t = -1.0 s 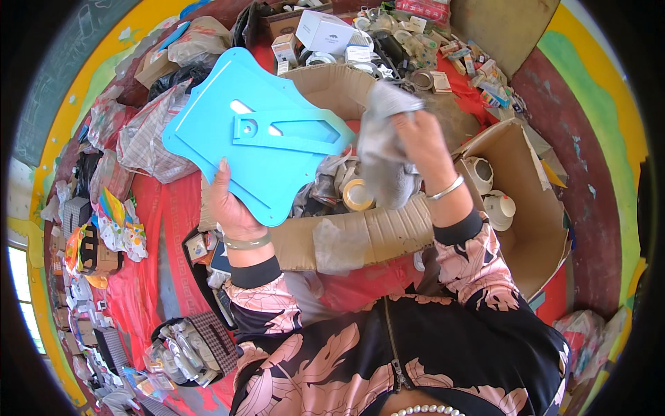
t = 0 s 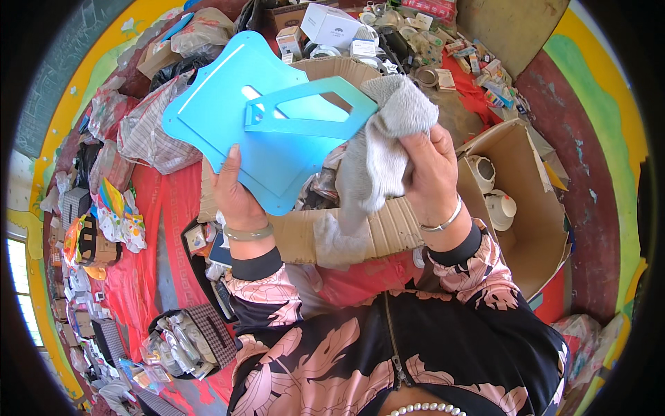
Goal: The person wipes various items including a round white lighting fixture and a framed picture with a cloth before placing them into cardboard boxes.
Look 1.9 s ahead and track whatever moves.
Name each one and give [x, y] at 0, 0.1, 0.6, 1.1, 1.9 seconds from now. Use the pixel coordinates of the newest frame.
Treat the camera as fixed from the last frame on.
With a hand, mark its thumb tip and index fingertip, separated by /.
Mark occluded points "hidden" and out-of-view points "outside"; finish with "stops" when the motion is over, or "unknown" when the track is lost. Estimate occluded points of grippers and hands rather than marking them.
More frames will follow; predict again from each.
light blue plastic picture frame with stand: [258, 120] [255, 119] [270, 117] [297, 125] [287, 128]
grey cleaning cloth: [382, 140] [376, 151] [348, 147] [381, 112] [468, 104]
left hand: [234, 149]/[231, 124] [227, 152]/[233, 128] [245, 158]/[251, 128] [278, 168]/[265, 127] [258, 155]/[260, 130]
right hand: [408, 128]/[390, 111] [400, 140]/[378, 119] [341, 172]/[336, 124] [381, 118]/[376, 99] [511, 94]/[516, 78]

